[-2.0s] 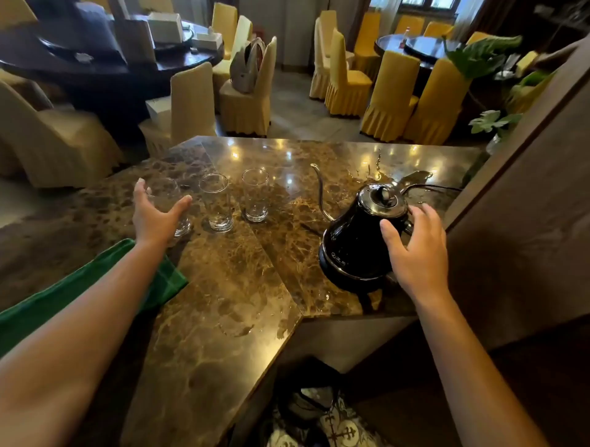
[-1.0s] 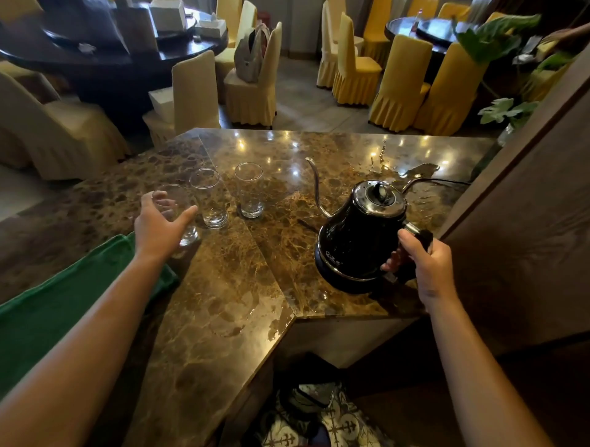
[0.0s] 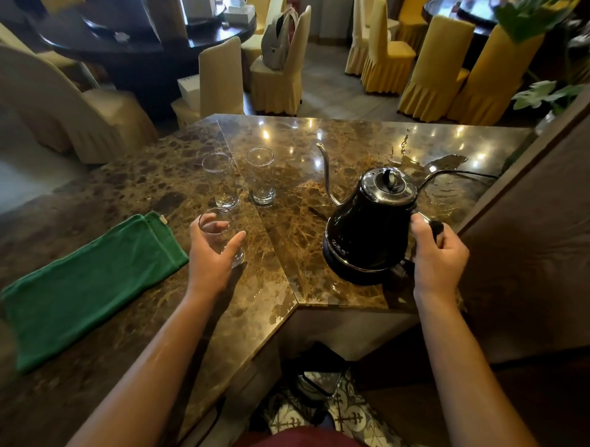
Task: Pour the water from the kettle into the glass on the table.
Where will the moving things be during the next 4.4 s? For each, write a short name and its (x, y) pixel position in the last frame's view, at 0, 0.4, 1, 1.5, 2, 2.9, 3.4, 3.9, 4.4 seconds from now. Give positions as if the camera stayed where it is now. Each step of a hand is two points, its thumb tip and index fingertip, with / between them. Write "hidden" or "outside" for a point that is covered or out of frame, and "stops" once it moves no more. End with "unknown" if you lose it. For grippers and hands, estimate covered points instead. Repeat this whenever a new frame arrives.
black gooseneck kettle: (372, 224) (363, 211) (329, 243) (319, 238) (317, 228) (319, 212) (319, 208) (324, 245) (316, 259)
left hand: (245, 234)/(217, 216) (245, 234)/(216, 216) (238, 242)/(220, 217) stops
right hand: (416, 218)/(415, 240) (408, 194)/(422, 228) (347, 202)/(373, 229) (317, 187)/(342, 203) (291, 167)/(330, 184) (290, 153)/(313, 160) (290, 149)/(313, 153) (334, 191)/(359, 211) (341, 217)/(367, 247)

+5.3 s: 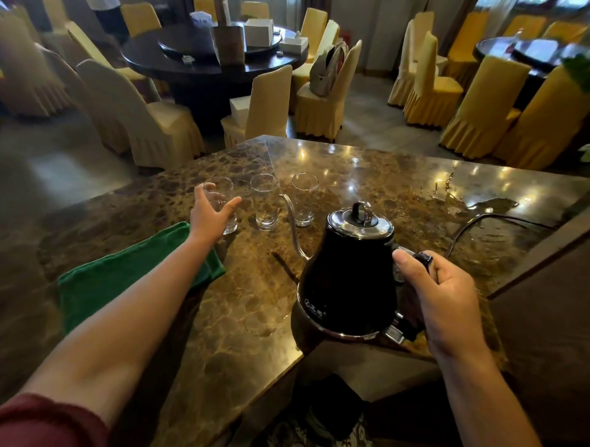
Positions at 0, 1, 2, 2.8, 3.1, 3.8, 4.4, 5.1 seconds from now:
black gooseneck kettle: (352, 275) (366, 274) (393, 277) (385, 296) (378, 288) (379, 280) (378, 282) (388, 276)
clear drinking glass: (265, 201) (265, 201) (278, 234) (270, 262) stops
left hand: (240, 199)/(213, 186) (273, 235)/(244, 212) (294, 231)/(273, 215) (286, 266)/(269, 243) (287, 266)/(269, 241) (288, 265)/(268, 243) (286, 266)/(267, 245) (292, 264)/(266, 248)
right hand: (397, 250)/(404, 277) (410, 252)/(423, 281) (438, 251)/(456, 282) (409, 257)/(438, 281) (378, 238)/(409, 260) (345, 223)/(376, 236) (328, 235)/(355, 232) (353, 233)/(376, 231)

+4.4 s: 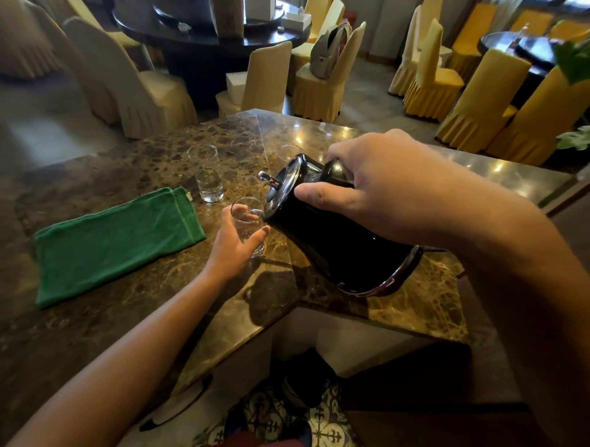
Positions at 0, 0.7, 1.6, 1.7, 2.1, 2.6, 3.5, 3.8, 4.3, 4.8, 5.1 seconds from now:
black gooseneck kettle: (341, 235) (353, 232) (337, 266) (337, 265) (347, 239) (359, 242) (380, 228) (383, 224) (385, 217) (379, 229) (380, 225)
clear drinking glass: (251, 227) (251, 229) (248, 227) (248, 226) (253, 181) (251, 163) stops
clear drinking glass: (289, 154) (289, 154) (289, 154) (289, 154) (289, 154) (289, 154) (289, 154) (294, 165) (296, 201) (287, 201) (285, 199)
left hand: (265, 233)/(248, 212) (270, 231)/(247, 215) (263, 237)/(250, 212) (264, 236)/(251, 211) (271, 184)/(255, 166) (268, 159)/(248, 149) (309, 191)/(272, 159) (305, 169)/(280, 158) (297, 221)/(290, 201) (292, 227)/(287, 200) (295, 223)/(287, 198)
right hand: (294, 184)/(324, 188) (320, 186)/(346, 191) (382, 230)/(406, 260) (380, 233)/(403, 260) (400, 232)/(410, 260) (407, 236)/(414, 261) (426, 218)/(441, 251) (433, 218)/(445, 243) (435, 210)/(444, 233) (417, 203)/(432, 234) (406, 192)/(425, 220)

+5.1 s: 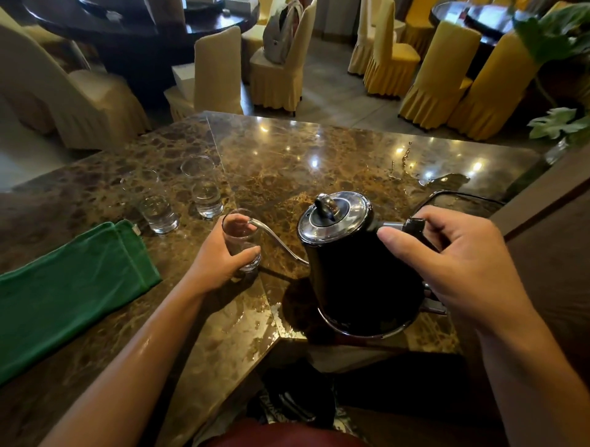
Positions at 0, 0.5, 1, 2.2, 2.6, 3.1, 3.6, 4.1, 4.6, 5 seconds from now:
black gooseneck kettle: (358, 267) (367, 256) (364, 246) (365, 231) (361, 255) (345, 277) (364, 261) (362, 250) (363, 246) (363, 255)
clear drinking glass: (242, 241) (245, 240) (245, 240) (245, 240) (244, 240) (244, 236) (244, 183) stops
left hand: (262, 252)/(250, 224) (258, 252)/(250, 223) (263, 250)/(249, 221) (259, 250)/(250, 221) (260, 251)/(249, 221) (264, 244)/(249, 219) (265, 183)/(243, 165) (261, 183)/(239, 170) (264, 185)/(242, 173) (264, 185)/(242, 174)
right hand: (384, 230)/(409, 253) (369, 201)/(403, 230) (336, 183)/(388, 210) (326, 164)/(371, 189) (369, 199)/(409, 228) (400, 242)/(425, 280) (434, 254)/(446, 288) (418, 238)/(423, 268) (423, 232)/(417, 260) (421, 254)/(412, 278)

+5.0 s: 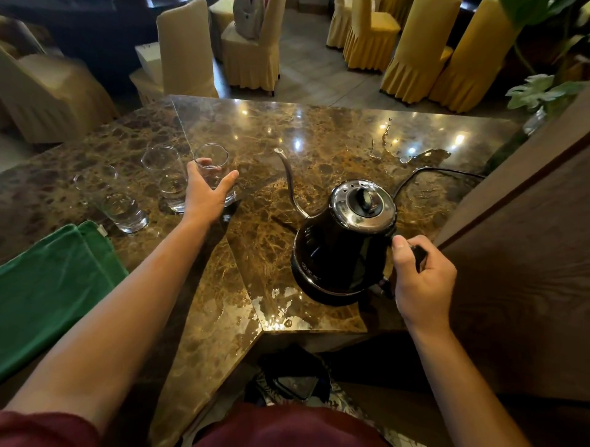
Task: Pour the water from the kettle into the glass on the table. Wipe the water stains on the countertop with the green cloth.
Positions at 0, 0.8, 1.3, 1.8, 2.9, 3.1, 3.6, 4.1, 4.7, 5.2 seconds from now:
black gooseneck kettle: (346, 240) (325, 249) stops
green cloth: (53, 290) (53, 290) (53, 290) (53, 290) (53, 290) (53, 290) (53, 290) (41, 310) outside outside
left hand: (237, 174)/(213, 163) (240, 190)/(204, 174) (188, 218)/(177, 198) (96, 262)/(84, 245) outside outside outside outside outside outside
right hand: (400, 239)/(392, 264) (392, 242)/(402, 232) (307, 211)/(303, 183) (193, 256)/(186, 232) (27, 303)/(37, 253) (31, 286)/(43, 244) (37, 282)/(52, 244) (46, 286)/(55, 260) (13, 301)/outside outside

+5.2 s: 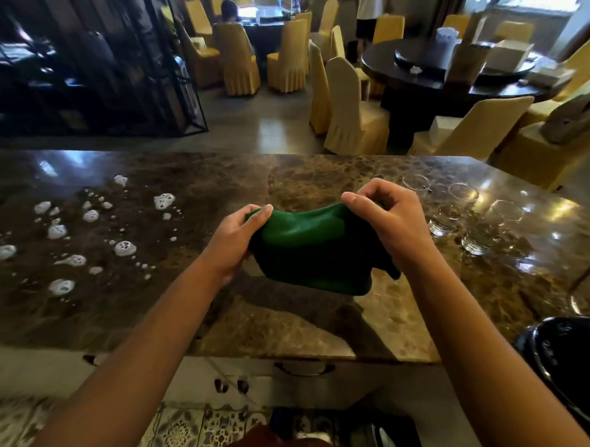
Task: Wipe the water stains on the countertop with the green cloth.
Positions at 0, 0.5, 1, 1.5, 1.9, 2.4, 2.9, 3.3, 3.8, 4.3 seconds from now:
green cloth: (318, 249) (271, 318) (146, 312) (162, 280) (186, 262) (189, 255) (182, 254) (189, 252) (171, 200) (120, 216)
left hand: (272, 209)/(277, 218) (232, 271)/(249, 264) (161, 269)/(180, 266) (160, 247)/(169, 250) (161, 248)/(157, 246) (138, 237)/(132, 228) (55, 252)/(44, 236) (43, 264)/(39, 244) (44, 263)/(40, 244) (47, 264)/(34, 245)
right hand: (343, 195)/(353, 207) (225, 272)/(223, 260) (172, 273)/(176, 255) (191, 243)/(209, 235) (210, 224)/(216, 219) (205, 219)/(217, 196) (180, 229)/(212, 216) (181, 226)/(215, 220) (150, 189)/(171, 176) (92, 213)/(105, 194)

